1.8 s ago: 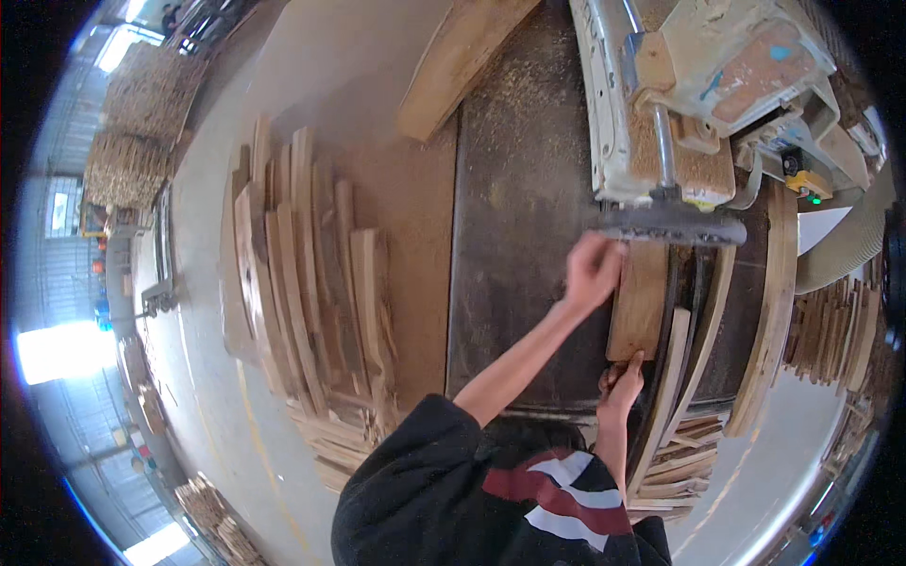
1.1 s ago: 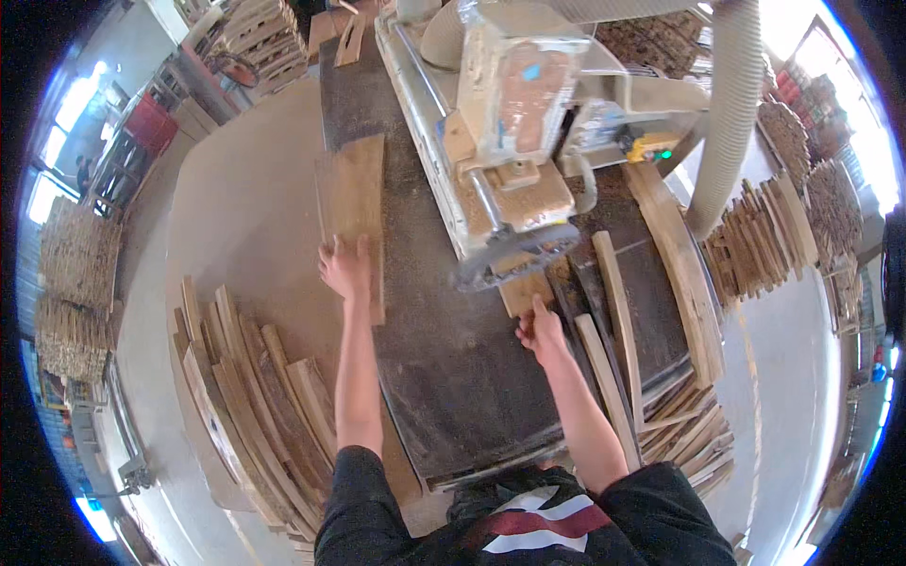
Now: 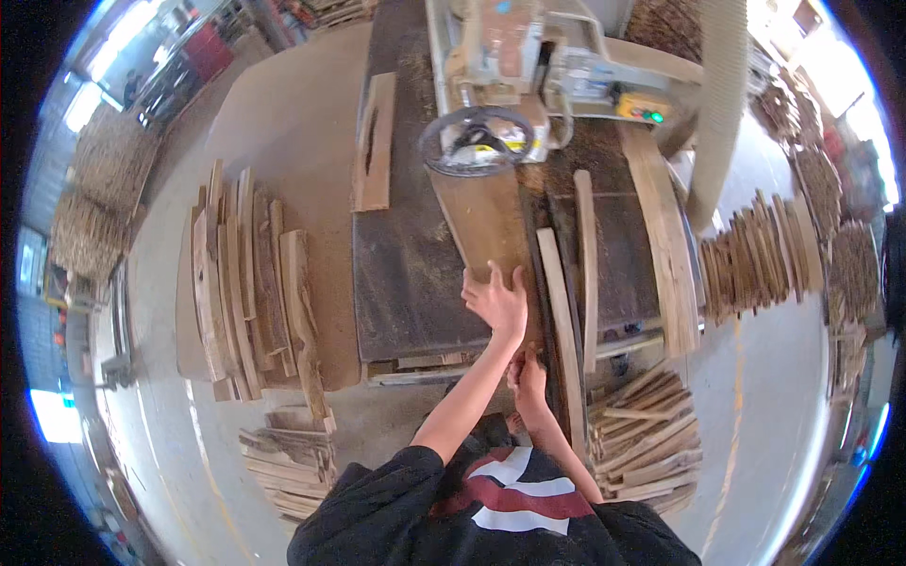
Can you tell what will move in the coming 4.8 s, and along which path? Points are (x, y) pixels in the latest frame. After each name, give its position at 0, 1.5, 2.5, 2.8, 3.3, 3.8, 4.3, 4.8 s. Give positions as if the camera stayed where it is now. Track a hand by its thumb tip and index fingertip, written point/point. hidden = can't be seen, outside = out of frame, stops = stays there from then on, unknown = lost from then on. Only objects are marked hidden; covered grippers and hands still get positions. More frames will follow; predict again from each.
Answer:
wide tapered wooden board: (488, 241) (485, 181) hidden hidden hidden hidden hidden hidden
wooden board with a long dark split: (374, 141) (437, 320) (505, 260) (500, 231) (484, 210) (482, 188) hidden hidden
narrow plank with ragged bark edge: (302, 323) (302, 323) (302, 323) (302, 323) (302, 323) (333, 316) (472, 325) (477, 322)
left hand: (515, 271)/(491, 264) (444, 355)/(447, 347) (513, 293)/(508, 267) (504, 240)/(498, 214) (376, 300)/(356, 285) (359, 369)/(321, 352) (471, 392)/(466, 361) (484, 363)/(497, 352)
right hand: (532, 345)/(516, 362) (475, 406)/(481, 389) (515, 338)/(502, 358) (508, 291)/(497, 311) (514, 237)/(504, 254) (481, 273)/(472, 288) (478, 411)/(477, 402) (495, 447)/(505, 412)

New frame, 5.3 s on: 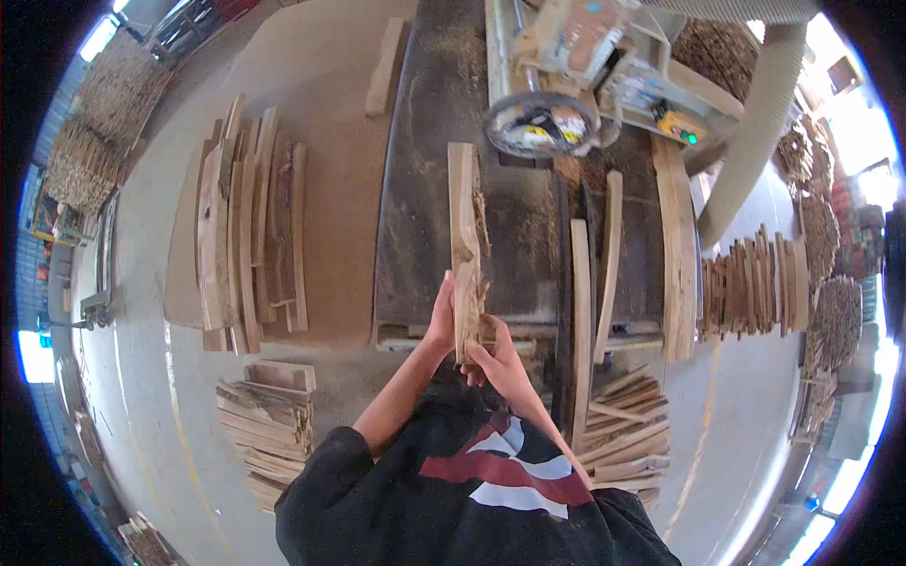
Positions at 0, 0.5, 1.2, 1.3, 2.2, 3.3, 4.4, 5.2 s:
narrow plank with ragged bark edge: (466, 250) (453, 146) hidden hidden hidden hidden hidden hidden
straight pale wooden plank: (385, 67) (369, 36) (342, 104) (355, 132) (600, 268) (534, 157) hidden hidden
tapered brown wooden board: hidden hidden hidden hidden (363, 112) (351, 118) (533, 289) (541, 201)
left hand: (449, 273)/(483, 278) (399, 128)/(387, 121) (359, 202)/(391, 205) (385, 237)/(404, 234) (546, 271)/(547, 244) (358, 171)/(345, 163) (546, 318)/(533, 294) (551, 193)/(534, 169)
right hand: (472, 343)/(482, 321) (446, 217)/(444, 240) (413, 205)/(413, 216) (421, 252)/(423, 255) (535, 336)/(512, 348) (539, 206)/(526, 217) (539, 373)/(523, 370) (553, 263)/(537, 277)

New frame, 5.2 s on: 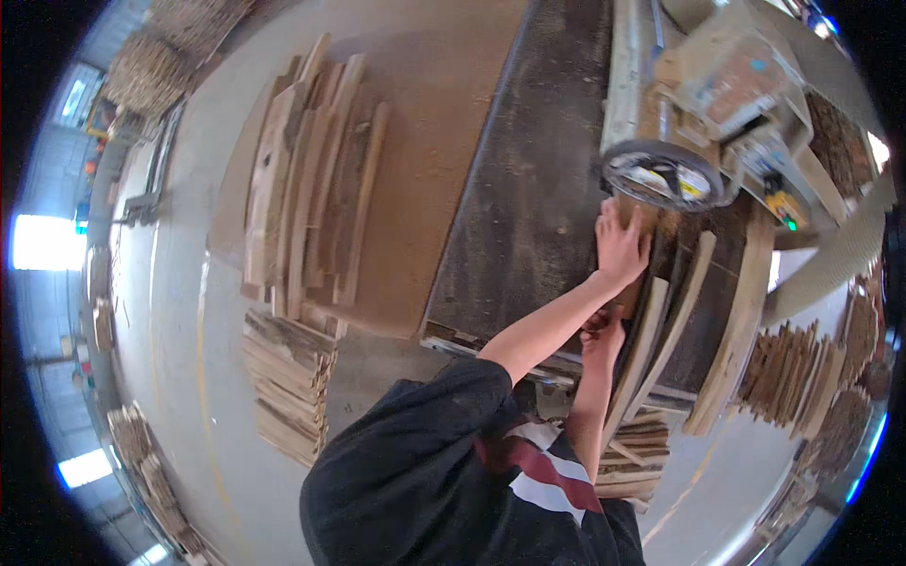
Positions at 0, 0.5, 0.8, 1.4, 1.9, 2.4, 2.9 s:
tapered brown wooden board: (633, 248) (644, 231) (645, 221) hidden hidden hidden hidden
thin wooden strip: (365, 198) (365, 198) (376, 195) (493, 251) (495, 244) (490, 239) (513, 241)
left hand: (643, 236)/(634, 204) (376, 262)/(357, 263) (383, 286)/(358, 285) (478, 325)/(494, 332) (540, 333)/(530, 348) (523, 335)/(511, 337) (541, 338)/(527, 329)
right hand: (620, 305)/(600, 315) (640, 255)/(624, 261) (635, 237)/(620, 244) (543, 381)/(534, 381) (549, 398)/(552, 390) (529, 345)/(541, 336) (540, 363)/(540, 364)

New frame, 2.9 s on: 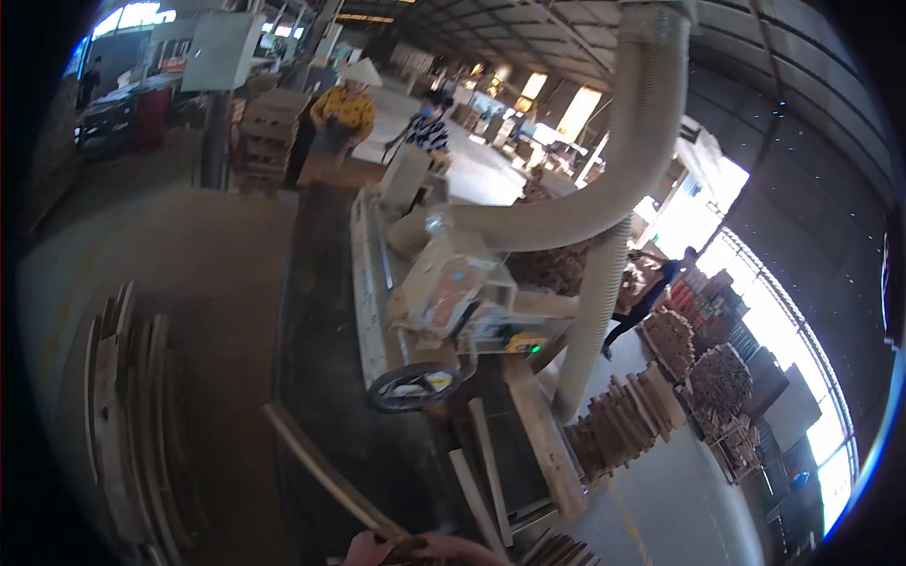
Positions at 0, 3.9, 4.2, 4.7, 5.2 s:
rough brown wooden plank: hidden (428, 495) (431, 465) (427, 442) (417, 421)
left hand: (395, 537)/(380, 537) (427, 495)/(402, 482) (426, 453)/(405, 441) (380, 425)/(375, 419) (134, 466)/(95, 453)
right hand: (408, 553)/(410, 556) outside (436, 528)/(428, 546) (436, 474)/(429, 488) (429, 426)/(423, 440)

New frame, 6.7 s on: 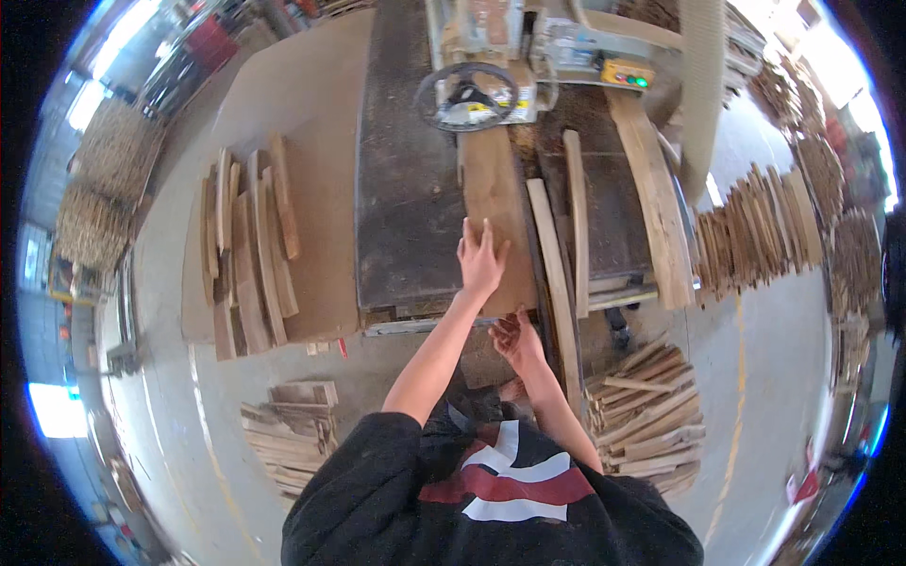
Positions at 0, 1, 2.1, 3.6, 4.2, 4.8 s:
wide board with a dark knot: (494, 215) (506, 172) hidden hidden hidden hidden
narrow brown wooden batten: (285, 195) (285, 195) (500, 241) (450, 250) (446, 261) (441, 261)
long pale wooden batten: (556, 286) (556, 286) (556, 286) (551, 286) (473, 258) (460, 259)
left hand: (505, 243)/(485, 219) (314, 218)/(298, 203) (504, 303)/(488, 276) (447, 324)/(433, 325) (463, 322)/(447, 301) (467, 322)/(444, 296)
right hand: (523, 307)/(507, 318) (528, 197)/(518, 212) (494, 346)/(483, 350) (555, 351)/(569, 346) (489, 312)/(497, 302) (472, 309)/(476, 301)

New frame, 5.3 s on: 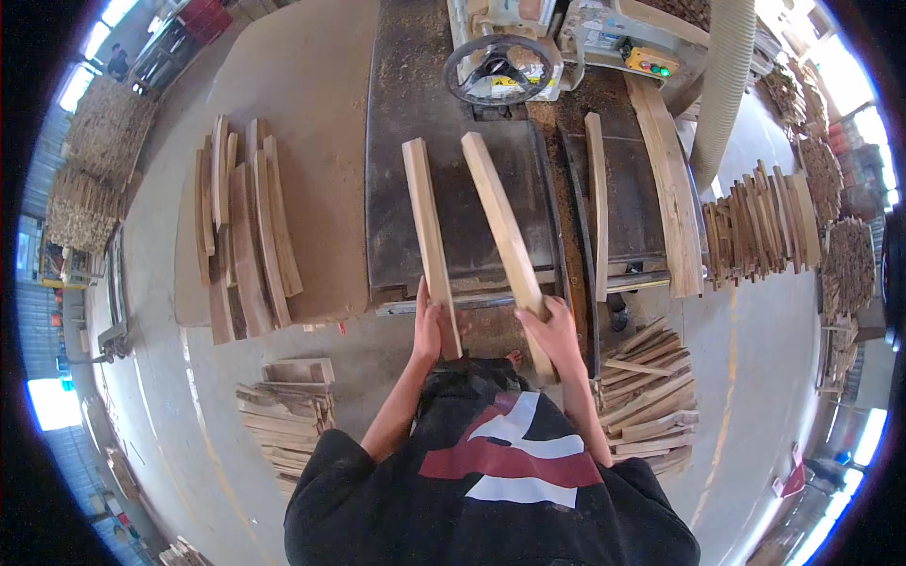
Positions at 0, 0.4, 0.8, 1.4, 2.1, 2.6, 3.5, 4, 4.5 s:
narrow brown wooden batten: (430, 245) (513, 224) (528, 163) (537, 152) (533, 130) hidden hidden hidden hidden
long pale wooden batten: (510, 248) (578, 261) (574, 239) stops
flat narrow wooden plank: (283, 215) (283, 215) (283, 215) (283, 215) (318, 232) (357, 258) (529, 181) (532, 163) (525, 135)
slim pale wooden stick: (269, 238) (269, 238) (269, 238) (269, 238) (269, 238) (269, 238) (269, 238) (269, 238) (308, 188)
left hand: (447, 300)/(437, 282) (529, 274)/(512, 252) (534, 181)/(522, 168) (459, 153)/(455, 139) (354, 267)/(319, 262) (356, 282)/(384, 274) (538, 199)/(533, 178) (489, 144)/(486, 133) (346, 221)/(319, 215)
right hand: (521, 313)/(533, 308) (574, 337)/(590, 327) (569, 307)/(572, 297) (551, 184)/(534, 194) (530, 149)/(518, 157) (495, 299)/(486, 299) (538, 258)/(527, 278) (544, 195)/(526, 213) (522, 160)/(511, 173)

